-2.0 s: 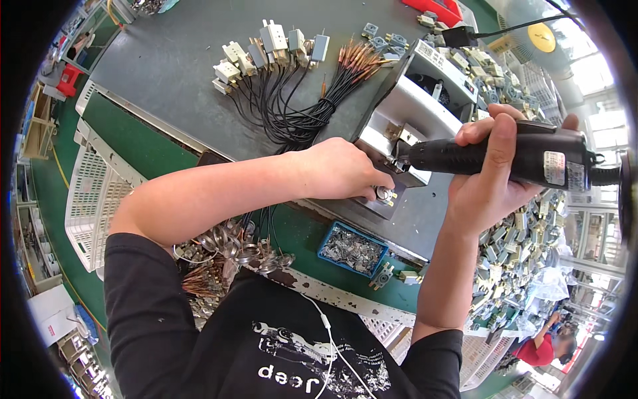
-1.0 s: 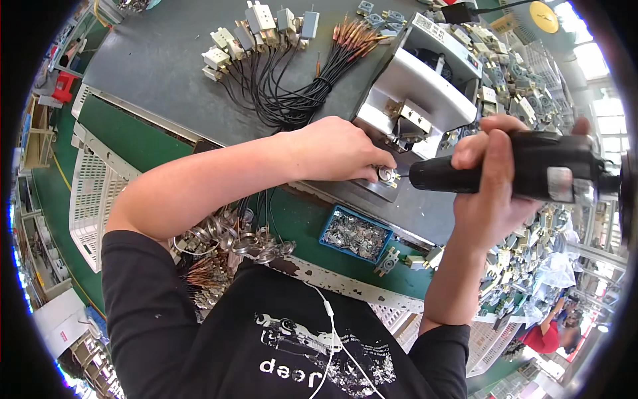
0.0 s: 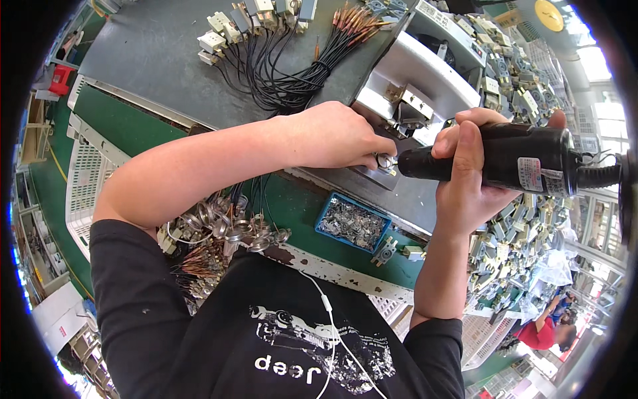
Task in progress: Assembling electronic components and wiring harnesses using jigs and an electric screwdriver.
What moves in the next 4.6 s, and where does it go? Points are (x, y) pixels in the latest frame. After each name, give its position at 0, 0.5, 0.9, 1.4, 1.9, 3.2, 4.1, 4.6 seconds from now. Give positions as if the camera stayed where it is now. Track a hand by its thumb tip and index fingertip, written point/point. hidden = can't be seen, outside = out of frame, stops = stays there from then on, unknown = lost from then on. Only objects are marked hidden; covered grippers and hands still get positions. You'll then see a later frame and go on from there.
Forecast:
black electric screwdriver: (493, 160) (499, 200) (528, 206) (527, 144) (521, 138) (525, 168) (470, 95) (471, 116)
left hand: (370, 169)/(383, 153) (368, 184)/(376, 177) (339, 218)/(339, 215) (341, 226)/(347, 220) (349, 227)/(360, 221) (364, 168)/(366, 160) (362, 163)/(367, 143) (366, 166)/(363, 148)
right hand: (456, 121)/(541, 110) (512, 165)/(509, 130) (588, 213)/(574, 161) (537, 105)/(596, 124) (521, 95)/(594, 118) (502, 117)/(586, 118) (398, 93)/(471, 34) (412, 85)/(517, 45)

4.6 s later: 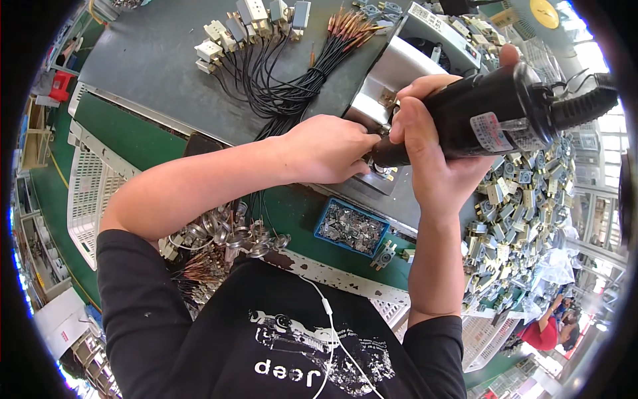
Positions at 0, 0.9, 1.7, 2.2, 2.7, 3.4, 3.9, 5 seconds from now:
black electric screwdriver: (464, 120) (534, 128) (525, 127) stops
white thermostat switch with attached cable: (382, 170) (371, 182) (223, 43) (209, 86) stops
gray-topped thermostat switch body: hidden hidden hidden (417, 201) (373, 161) (383, 167) stops
black capillary cable with round metal capsule: hidden hidden hidden hidden hidden (284, 208) (397, 204) (386, 215)
left hand: (363, 171)/(360, 153) (348, 186)/(374, 178) (220, 56)/(208, 29) (335, 152)/(345, 140) (320, 145)/(325, 140) (293, 122)/(293, 108) (292, 164)/(284, 152) (378, 176)/(387, 163)
right hand: (402, 91)/(509, 45) (529, 109)/(574, 121) (466, 167)/(475, 154) (412, 215)/(426, 206) (381, 179)/(383, 167) (279, 212)/(285, 177) (394, 206)/(388, 188) (391, 226)/(393, 214)

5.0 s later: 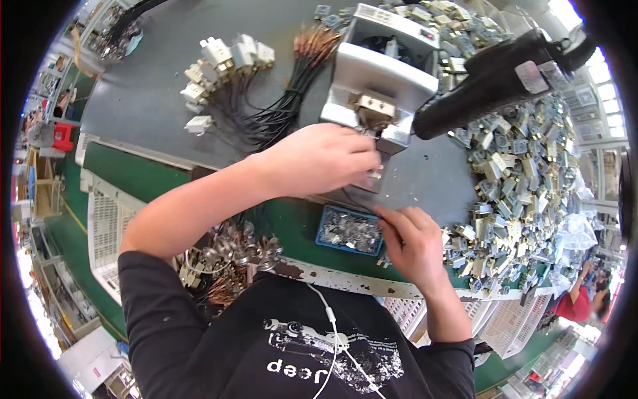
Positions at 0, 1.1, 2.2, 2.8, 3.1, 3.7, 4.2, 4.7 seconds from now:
black electric screwdriver: (490, 88) (490, 88) (490, 88) (490, 88) (490, 88) (485, 110) (440, 57) (465, 104)
black capillary cable with round metal capsule: (374, 211) (379, 183) (361, 195) (368, 164) (362, 167) stops
left hand: (359, 176)/(364, 163) (314, 175)/(323, 169) (340, 202)/(327, 186) (355, 178)/(371, 153) (349, 171)/(366, 158) stops
right hand: (383, 222)/(380, 209) (384, 184)/(365, 160) (363, 207)/(361, 182) (505, 165)/(538, 129) (517, 121)/(569, 109) (476, 62)/(548, 40) (387, 37)/outside (423, 62)/(516, 27)

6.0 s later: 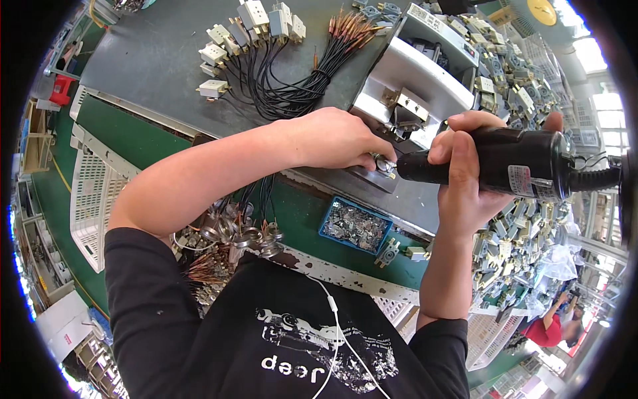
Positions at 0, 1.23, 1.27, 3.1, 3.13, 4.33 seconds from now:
black electric screwdriver: (488, 163) (485, 145) (484, 145) (482, 171) (481, 169) (519, 142)
left hand: (368, 169)/(383, 158) (367, 170)/(383, 158) (367, 170)/(383, 159) (369, 172)/(386, 160) (370, 172)/(386, 160) (351, 231)/(357, 226)
right hand: (459, 128)/(549, 107) (458, 159)/(534, 76) (456, 152)/(534, 77) (461, 141)/(551, 114) (464, 142)/(549, 112) (538, 109)/(595, 126)

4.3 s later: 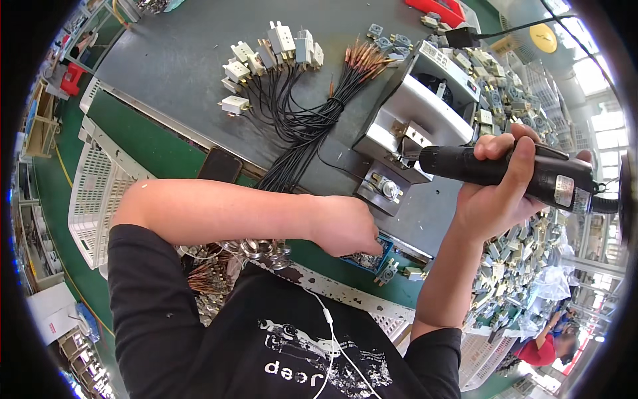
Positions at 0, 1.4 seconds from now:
left hand: (353, 250)/(359, 245) (359, 231)/(364, 230)
right hand: (527, 142)/(581, 151) (541, 146)/(591, 134)

